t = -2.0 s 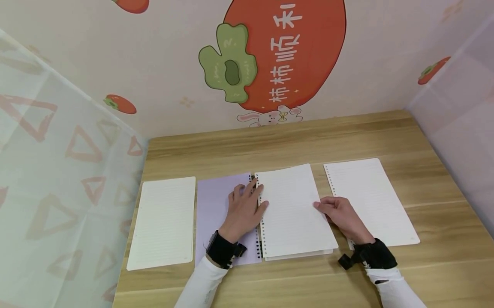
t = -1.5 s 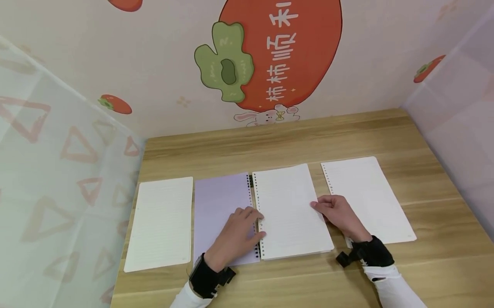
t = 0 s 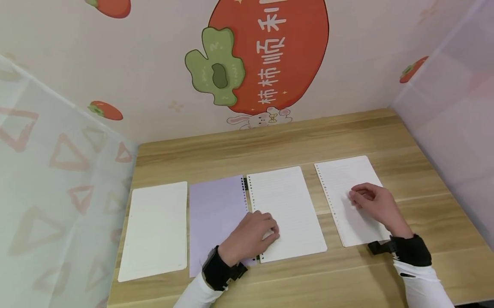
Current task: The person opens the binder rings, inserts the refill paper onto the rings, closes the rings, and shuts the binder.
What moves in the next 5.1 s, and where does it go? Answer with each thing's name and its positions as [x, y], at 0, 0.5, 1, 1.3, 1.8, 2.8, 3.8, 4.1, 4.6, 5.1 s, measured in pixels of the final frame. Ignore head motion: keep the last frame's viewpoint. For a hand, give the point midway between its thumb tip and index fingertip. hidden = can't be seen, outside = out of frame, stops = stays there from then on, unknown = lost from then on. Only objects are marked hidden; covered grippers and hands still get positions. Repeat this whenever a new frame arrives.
white punched refill sheet: [354, 199] [354, 199] [354, 199] [354, 199] [361, 198] [358, 194] [307, 206] [299, 208] [288, 210] [286, 211]
left hand: [275, 238] [328, 231] [333, 228] unknown
right hand: [349, 193] [371, 194] [373, 200] [374, 198] [384, 193] [380, 197] [329, 199] [319, 200] [308, 201] [305, 202]

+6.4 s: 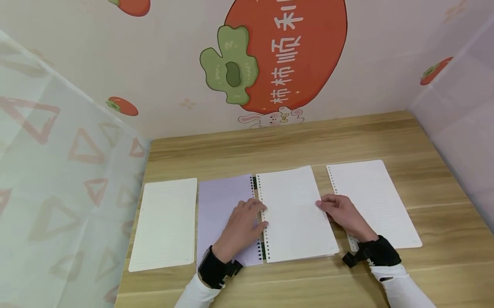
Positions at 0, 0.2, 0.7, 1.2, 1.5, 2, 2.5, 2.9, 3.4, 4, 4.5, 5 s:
left hand: [264, 218] [266, 233] [269, 254] [269, 258] [270, 258] [282, 244] [324, 231] [343, 236] [344, 235] [344, 234] [342, 233] [324, 201]
right hand: [314, 205] [314, 206] [324, 203] [342, 198] [357, 197] [382, 197] [387, 200] [386, 201] [389, 199] [401, 201] [404, 203] [396, 205]

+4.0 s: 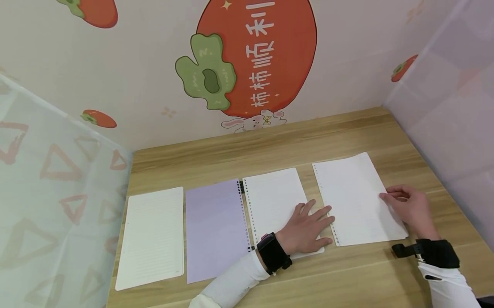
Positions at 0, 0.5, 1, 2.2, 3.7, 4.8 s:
white punched refill sheet: [358, 199] [361, 200] [353, 198] [297, 207] [279, 214] [280, 214]
left hand: [331, 230] [329, 229] [310, 200] [260, 192] [241, 209] [249, 214]
right hand: [382, 194] [385, 195] [377, 198] [319, 201] [302, 205] [301, 206]

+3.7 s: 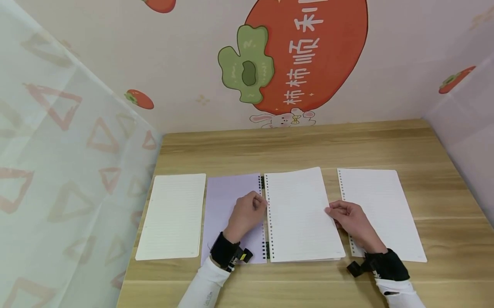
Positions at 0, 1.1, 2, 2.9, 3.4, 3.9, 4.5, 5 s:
left hand: [262, 204] [270, 211] [272, 257] [312, 233] [346, 236] [346, 236] [344, 234] [339, 216]
right hand: [325, 209] [324, 210] [331, 210] [392, 203] [403, 203] [409, 202] [403, 208] [402, 213]

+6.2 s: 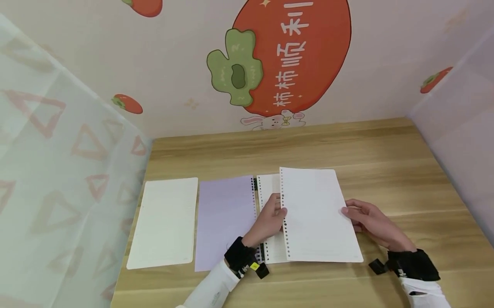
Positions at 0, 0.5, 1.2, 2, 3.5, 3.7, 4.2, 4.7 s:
white punched refill sheet: [317, 215] [299, 214] [294, 215] [294, 215] [294, 215] [294, 215] [297, 216] [302, 216]
left hand: [283, 201] [264, 201] [255, 204] [262, 198] [269, 248] [269, 255] [271, 258] [277, 256]
right hand: [338, 212] [319, 206] [314, 205] [313, 205] [314, 207] [316, 208] [319, 210] [326, 209]

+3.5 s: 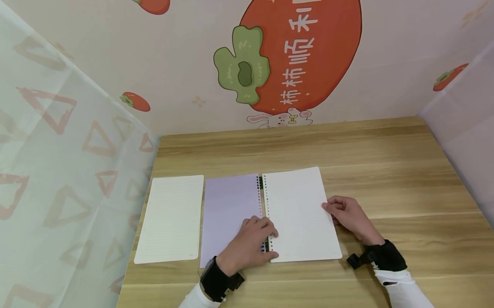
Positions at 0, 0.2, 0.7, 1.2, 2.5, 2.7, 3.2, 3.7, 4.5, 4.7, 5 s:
left hand: [275, 247] [274, 254] [276, 257] [282, 255] [158, 215] [160, 215] [163, 214] [152, 209] [148, 210] stops
right hand: [321, 207] [322, 208] [326, 209] [333, 209] [203, 225] [195, 233] [199, 236] stops

